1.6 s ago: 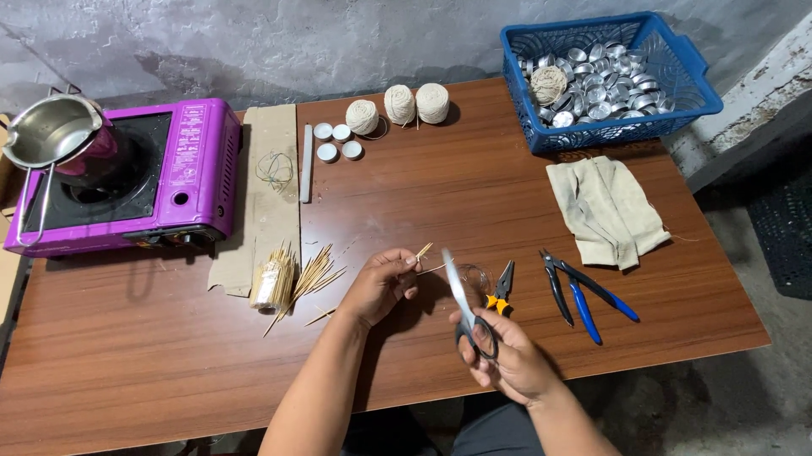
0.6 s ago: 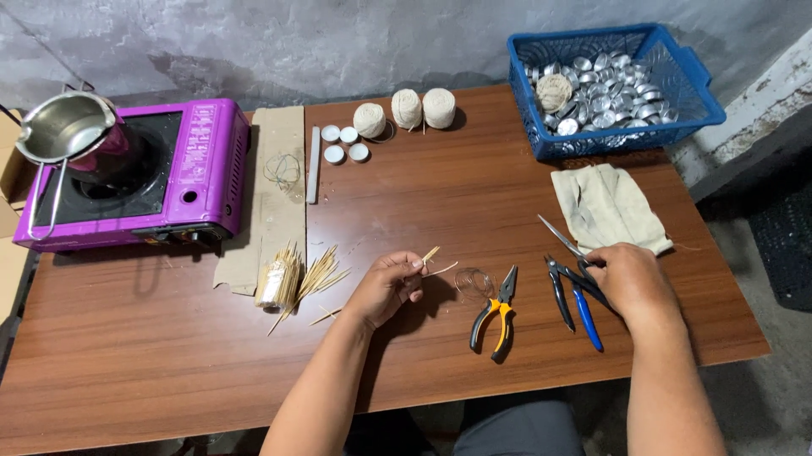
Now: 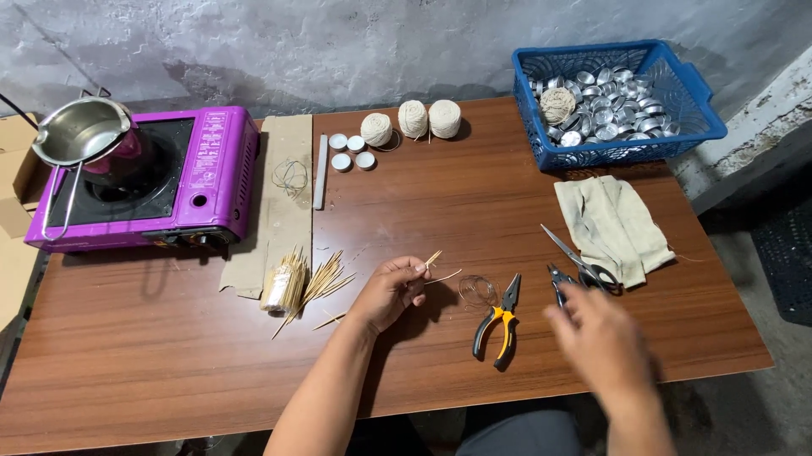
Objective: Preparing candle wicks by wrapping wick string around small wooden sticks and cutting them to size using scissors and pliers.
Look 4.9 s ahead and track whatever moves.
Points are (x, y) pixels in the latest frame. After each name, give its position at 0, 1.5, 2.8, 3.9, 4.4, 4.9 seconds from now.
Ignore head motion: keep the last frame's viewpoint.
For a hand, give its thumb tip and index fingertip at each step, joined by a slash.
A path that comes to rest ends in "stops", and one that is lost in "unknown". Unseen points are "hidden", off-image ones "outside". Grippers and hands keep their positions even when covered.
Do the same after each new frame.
yellow and black needle-nose pliers: (502, 314) (536, 297) (469, 274) (467, 290) stops
wooden sticks with short wick: (429, 262) (429, 263) (412, 257) (420, 275) stops
left hand: (425, 268)/(425, 277) (426, 269)/(427, 278) (406, 262)/(412, 270) (414, 278)/(418, 288) stops
right hand: (550, 312)/(560, 284) (533, 318)/(516, 286) (469, 287)/(450, 267) (468, 304)/(445, 288) (469, 302)/(444, 285) (471, 304)/(448, 296)

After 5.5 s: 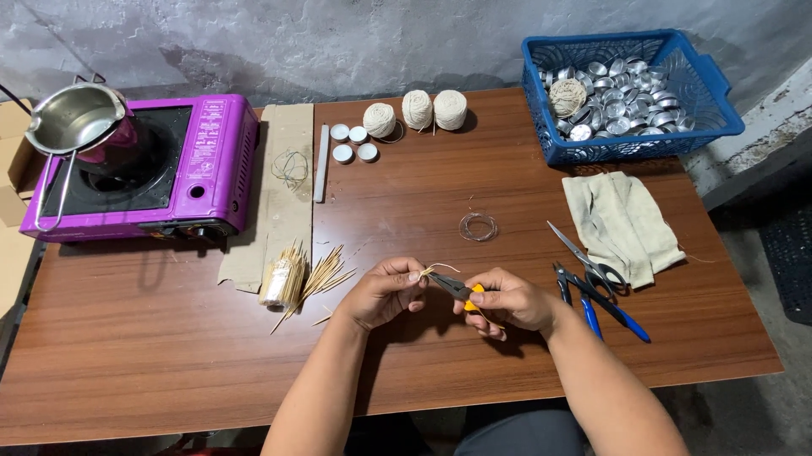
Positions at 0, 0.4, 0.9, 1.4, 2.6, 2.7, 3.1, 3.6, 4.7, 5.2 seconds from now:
yellow and black needle-nose pliers: (471, 296) (470, 295) (468, 295) (465, 294) (459, 283) (457, 282) (460, 275) (470, 267) (457, 291) (456, 288)
wooden sticks with short wick: (422, 272) (421, 271) (420, 270) (416, 271) (411, 250) (410, 249) (409, 254) (420, 241) (419, 259) (407, 251)
left hand: (420, 275)/(424, 280) (420, 271)/(427, 270) (418, 268)/(426, 257) (417, 260)/(422, 244) (410, 249)/(413, 234) (409, 246)/(413, 234) (405, 248)/(412, 244) (409, 251)/(412, 250) (417, 264)/(430, 246) (412, 255)/(409, 236)
right hand: (470, 296)/(464, 310) (466, 298)/(466, 313) (461, 299)/(463, 315) (457, 303)/(460, 316) (453, 289)/(448, 283) (450, 286)/(444, 275) (455, 281)/(448, 275) (457, 274)/(451, 279) (450, 296)/(448, 307) (448, 295)/(446, 306)

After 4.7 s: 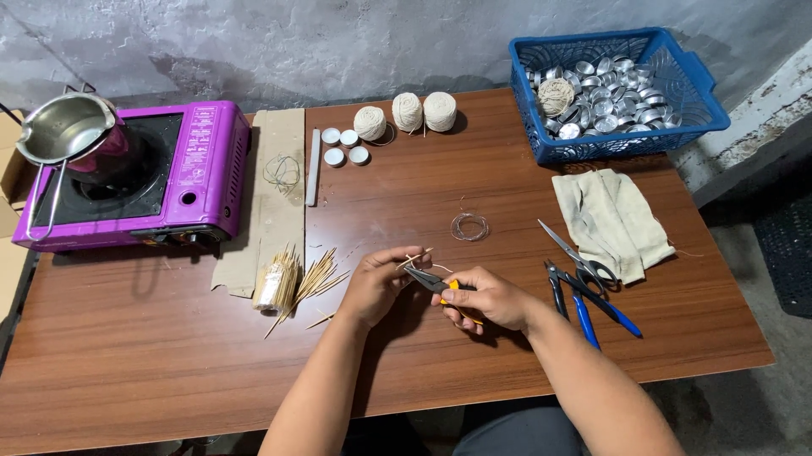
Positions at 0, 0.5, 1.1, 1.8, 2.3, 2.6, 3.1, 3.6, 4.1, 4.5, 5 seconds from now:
yellow and black needle-nose pliers: (448, 290) (447, 288) (454, 272) (453, 279) (460, 266) (459, 261) (451, 275) stops
wooden sticks with short wick: (411, 260) (399, 252) (410, 244) (413, 252) (395, 238) (398, 238) (408, 244) (433, 264) (438, 269) stops
left hand: (409, 264)/(421, 247) (403, 256)/(401, 237) (404, 254)/(406, 245) (417, 257)/(421, 251) (398, 247)/(400, 242) (399, 248)/(400, 241) (407, 253)/(410, 247) (430, 272)/(432, 265) (439, 278)/(441, 271) (441, 279)/(445, 271) (434, 272)/(429, 253)
right hand: (441, 295)/(440, 306) (440, 294)/(438, 305) (445, 274)/(440, 284) (450, 279)/(446, 292) (464, 276)/(441, 259) (453, 272)/(445, 248) (449, 290)/(441, 269) (448, 264)/(446, 245) (445, 267)/(443, 267) (450, 268)/(446, 277) (448, 274)/(447, 283)

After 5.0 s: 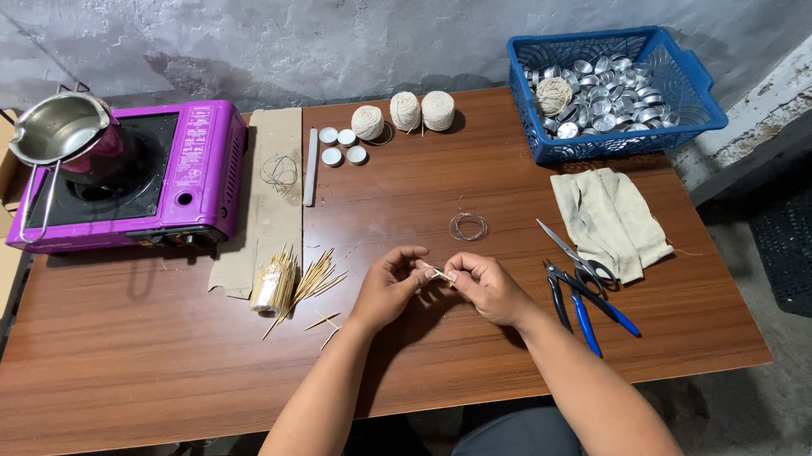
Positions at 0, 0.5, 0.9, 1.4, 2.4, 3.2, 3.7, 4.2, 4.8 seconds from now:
left hand: (433, 273)/(428, 254) (429, 269)/(425, 256) (448, 288)/(448, 279) (450, 288)/(435, 271) (427, 269)/(421, 254) (428, 267)/(427, 266) (445, 282)/(443, 285) (446, 284)/(440, 280) (434, 278)/(436, 274)
right hand: (447, 275)/(446, 284) (443, 281)/(444, 284) (449, 266)/(451, 270) (453, 261)/(453, 266) (440, 281)/(442, 286) (449, 265)/(451, 270) (448, 264)/(453, 269) (450, 262)/(450, 270) (452, 273)/(455, 279)

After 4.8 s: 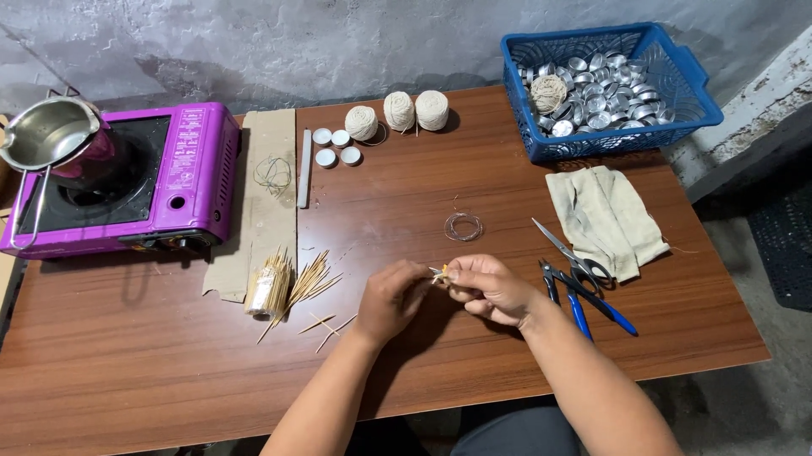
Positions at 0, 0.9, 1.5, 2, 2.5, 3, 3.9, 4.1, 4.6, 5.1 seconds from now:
wooden sticks with short wick: (438, 275) (437, 270) (441, 287) (443, 305) (431, 271) (422, 260) (414, 253) stops
left hand: (430, 279)/(433, 275) (438, 282)/(434, 276) (441, 302)/(438, 297) (445, 321)/(442, 316) (436, 286)/(435, 284) (428, 270)/(428, 271) (420, 268)/(416, 273) stops
right hand: (448, 273)/(451, 280) (441, 268)/(440, 265) (439, 278)/(442, 285) (437, 298)/(436, 303) (442, 267)/(428, 264) (432, 284)/(423, 265) (579, 108)/(589, 100) (585, 113)/(587, 103) (594, 90)/(589, 74) (581, 72)/(573, 70)

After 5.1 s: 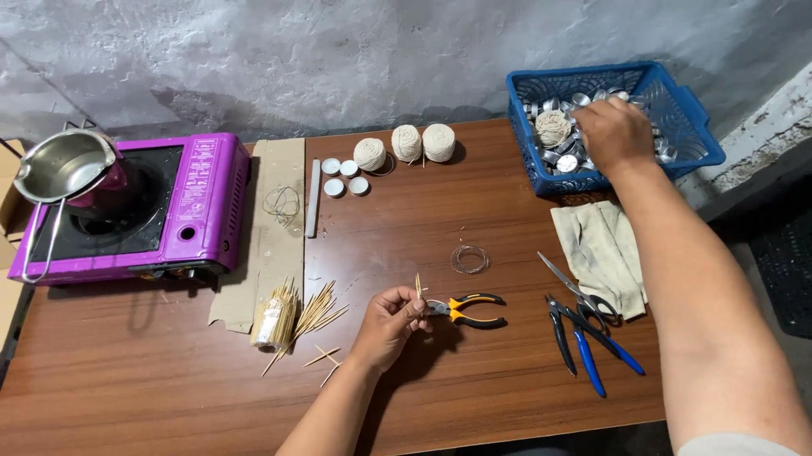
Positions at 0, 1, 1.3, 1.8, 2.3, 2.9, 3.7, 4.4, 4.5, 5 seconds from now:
wooden sticks with short wick: (419, 289) (398, 276) (382, 268) (378, 268) (379, 267) (391, 275) (390, 255) (378, 214) stops
left hand: (423, 303)/(421, 305) (403, 285)/(403, 291) (387, 278)/(388, 282) (385, 273)/(388, 275) (385, 273)/(389, 275) (380, 273)/(386, 267) (366, 269)/(372, 267) (374, 275)/(380, 271) stops
right hand: (584, 113)/(576, 111) (381, 213)/(379, 202) (388, 222)/(387, 213) (385, 290)/(383, 288) (386, 288)/(385, 294) (397, 291)/(394, 296) (394, 273)/(392, 282) (378, 225)/(380, 236) stops

